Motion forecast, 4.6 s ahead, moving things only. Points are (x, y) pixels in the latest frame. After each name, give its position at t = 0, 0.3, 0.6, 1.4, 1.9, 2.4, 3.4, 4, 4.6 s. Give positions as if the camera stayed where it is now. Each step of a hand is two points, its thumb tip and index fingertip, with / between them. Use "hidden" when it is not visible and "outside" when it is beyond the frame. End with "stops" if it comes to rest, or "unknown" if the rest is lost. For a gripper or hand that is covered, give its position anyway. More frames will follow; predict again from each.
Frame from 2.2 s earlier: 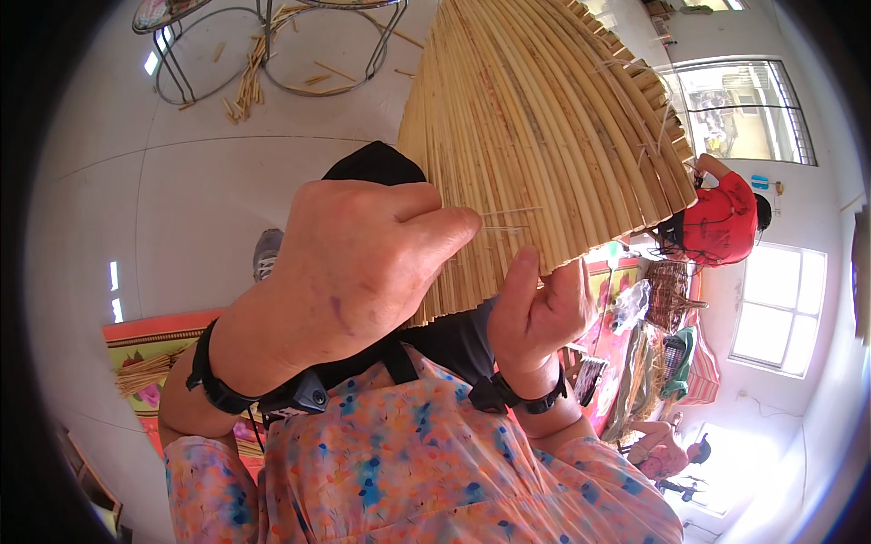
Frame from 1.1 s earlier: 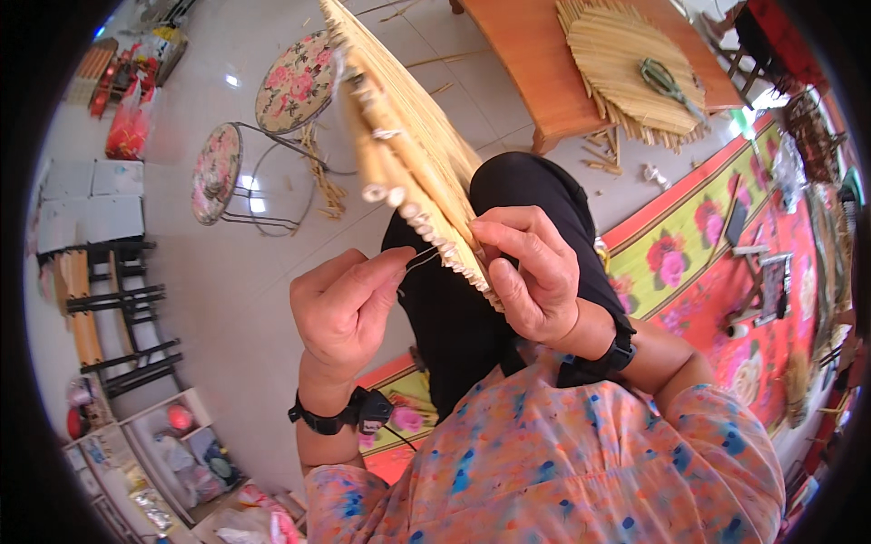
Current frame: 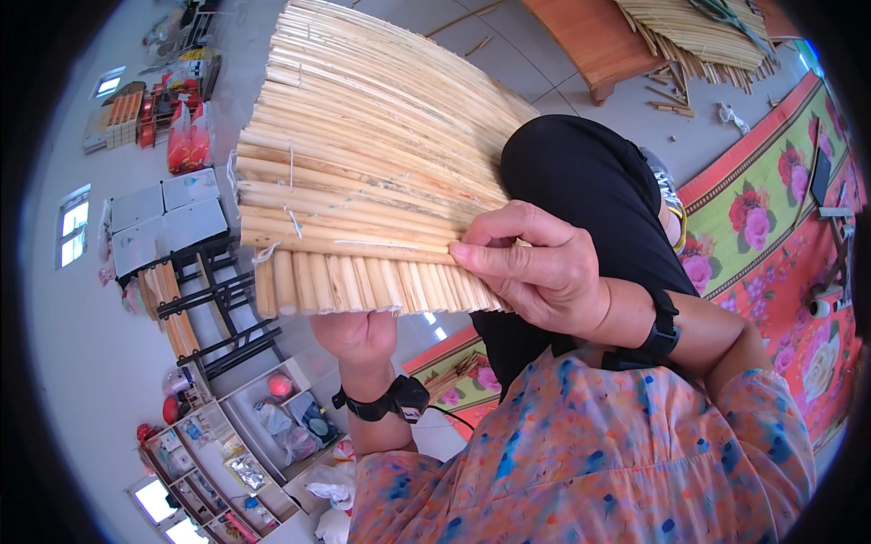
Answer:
stitched reed panel: (381, 170) (381, 168) (381, 169) (385, 167) (381, 169) (378, 173) (366, 154) (273, 334) (306, 257)
needle with white thread: hidden hidden hidden hidden hidden hidden hidden (331, 445) (404, 414)
left hand: (389, 277)/(373, 249) (392, 275)/(380, 249) (406, 281)/(387, 253) (393, 288)/(375, 260) (389, 287)/(371, 272) (390, 281)/(387, 270) (308, 269)/(273, 209) (301, 480)/(277, 457) (316, 388)/(307, 362)
right hand: (480, 263)/(451, 253) (473, 267)/(452, 252) (473, 268)/(452, 254) (500, 258)/(476, 232) (469, 317)/(456, 246) (467, 312)/(453, 247) (453, 308)/(422, 271) (358, 449)/(330, 448) (439, 412)/(415, 416)

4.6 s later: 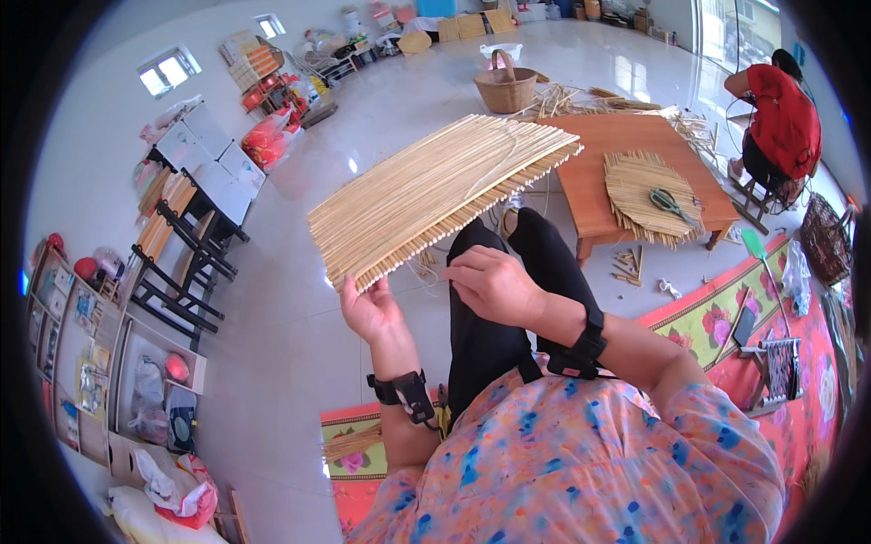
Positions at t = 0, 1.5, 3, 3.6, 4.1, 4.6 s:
stitched reed panel: (435, 190) (480, 221) (500, 225) stops
needle with white thread: (442, 272) hidden hidden (468, 202) (530, 268) (534, 260)
left hand: (341, 274)/(345, 261) (509, 296)/(532, 298) (545, 249)/(543, 245) (457, 182)/(460, 183) (525, 269)/(526, 263) (530, 261)/(528, 261)
right hand: (463, 284)/(450, 274) (545, 265)/(541, 269) (537, 282)/(548, 276) (532, 282)/(546, 273) (534, 280)/(547, 272) (535, 274)/(548, 272)

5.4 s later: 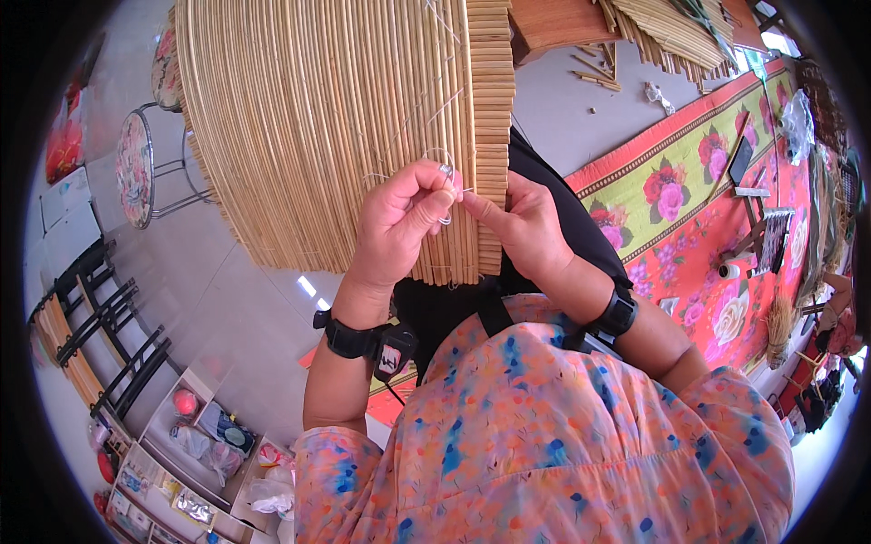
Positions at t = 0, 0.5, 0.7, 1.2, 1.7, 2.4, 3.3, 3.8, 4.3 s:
stitched reed panel: (347, 116) (339, 120) (339, 110) (385, 140) hidden (604, 402) (433, 112) (406, 144) (407, 138)
needle with white thread: (456, 190) (405, 177) (355, 210) (310, 376) outside outside (420, 225) (453, 198) (450, 197)
left hand: (449, 190)/(450, 197) (393, 169)/(403, 167) (339, 204)/(350, 198) (312, 395)/(311, 373) outside outside (389, 245)/(390, 223) (420, 217)/(419, 205) (416, 210)/(416, 201)
right hand: (463, 195)/(461, 181) (458, 203)/(456, 179) (459, 205)/(454, 178) (642, 278)/(642, 218) (759, 506)/(790, 493) (718, 398)/(732, 358) (589, 187)/(582, 141) (547, 244)/(545, 197) (555, 250)/(545, 189)

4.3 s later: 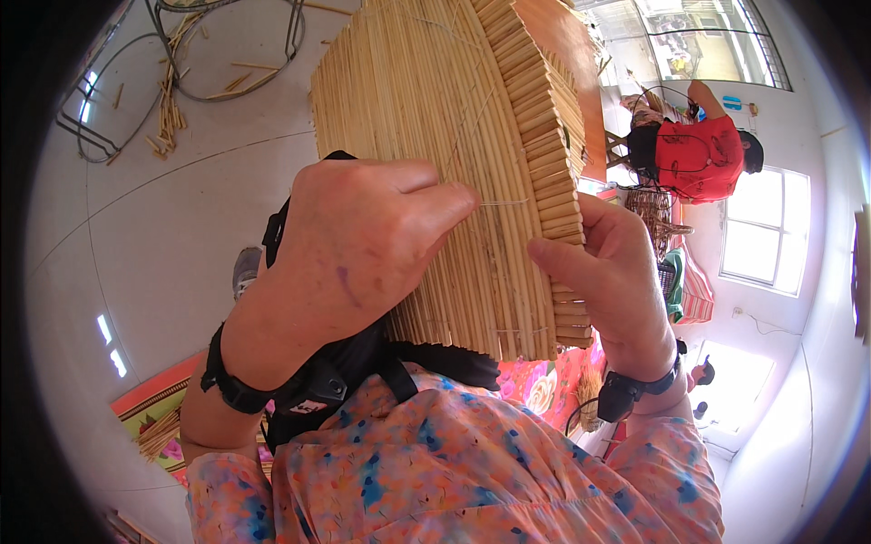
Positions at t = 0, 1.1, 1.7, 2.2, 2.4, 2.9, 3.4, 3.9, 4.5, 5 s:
stitched reed panel: (449, 163) (453, 160) (453, 159) (451, 159) (456, 158) (463, 155) (469, 165) (490, 160) (445, 153) (446, 155)
needle with white thread: (482, 204) (489, 202) (486, 202) (483, 202) (485, 201) (478, 202) (416, 206) hidden hidden hidden
left hand: (441, 208)/(454, 200) (428, 214)/(452, 198) (427, 216)/(450, 199) (423, 215)/(446, 197) (424, 210)/(450, 194) (439, 203)/(457, 192) (378, 204)/(417, 191) (325, 213)/(349, 198) (334, 220)/(355, 202) (337, 227)/(366, 206)
right hand: (534, 242)/(521, 217) (532, 246)/(525, 225) (531, 242)/(521, 221) (529, 245)/(527, 231) (529, 241)/(522, 220) (524, 239)/(516, 221) (488, 273)/(481, 227) (489, 290)/(500, 222) (457, 301)/(469, 221) (461, 310)/(474, 224)

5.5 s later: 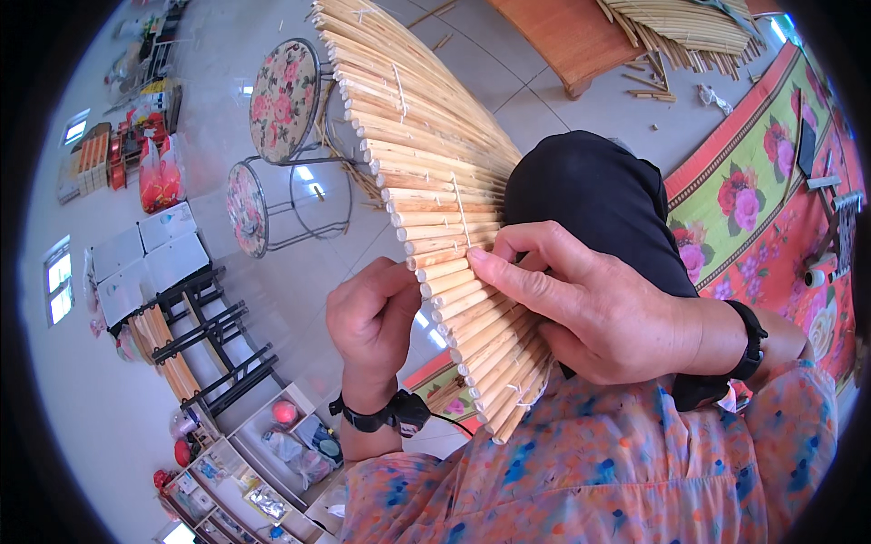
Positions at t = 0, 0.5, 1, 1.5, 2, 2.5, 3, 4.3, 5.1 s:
stitched reed panel: (440, 197) (441, 195) (437, 194) (438, 193) (437, 175) (438, 168) (291, 346) (378, 232) (426, 198)
left hand: (412, 279)/(412, 273) (416, 277)/(417, 267) (425, 273)/(419, 266) (419, 271)/(411, 272) (423, 277)/(397, 272) (417, 177)/(415, 119) (313, 413)/(263, 376) (435, 298)/(409, 264) (501, 322)/(489, 317)
right hand: (554, 316)/(479, 257) (563, 323)/(478, 255) (561, 333)/(475, 256) (554, 339)/(476, 250) (535, 391)/(476, 248) (518, 375)/(474, 252) (504, 407)/(400, 425) (498, 299)/(504, 253) (553, 294)/(551, 283)

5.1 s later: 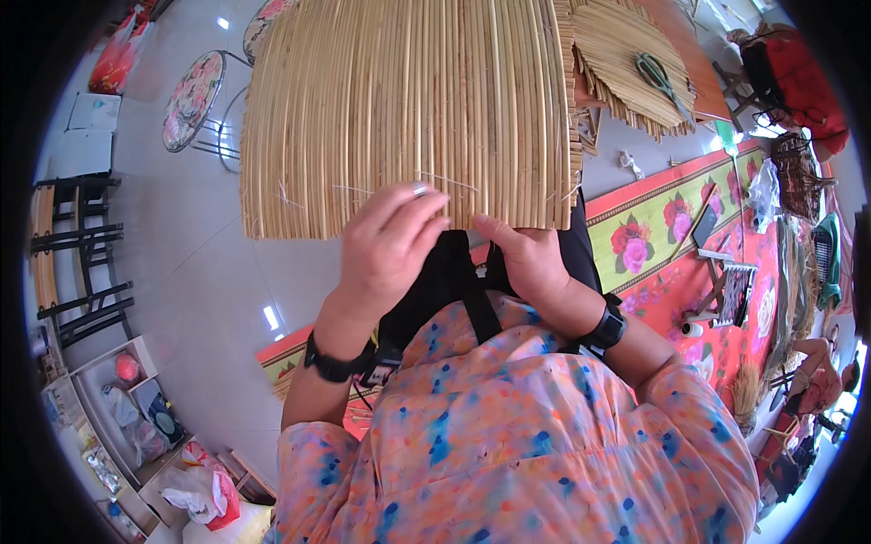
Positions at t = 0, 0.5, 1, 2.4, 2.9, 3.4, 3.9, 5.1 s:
stitched reed panel: (411, 102) (420, 101) (405, 110) (418, 81) (425, 100) (429, 105) (430, 108) (426, 100)
yellow-green handled pliers: hidden hidden hidden (307, 314) (402, 254) (419, 240) (419, 241) (392, 250)
left hand: (439, 218)/(439, 197) (469, 207)/(477, 190) (321, 183)/(327, 158) (327, 340)/(317, 307) (389, 302)/(389, 271) (399, 288)/(399, 266) (394, 284)/(398, 266) (378, 281)/(376, 260)
right hand: (483, 221)/(481, 214) (477, 210)/(482, 191) (488, 205)/(497, 184) (472, 209)/(487, 176) (474, 210)/(479, 187) (471, 210)/(477, 195) (468, 214)/(478, 202) (476, 208)/(484, 191)

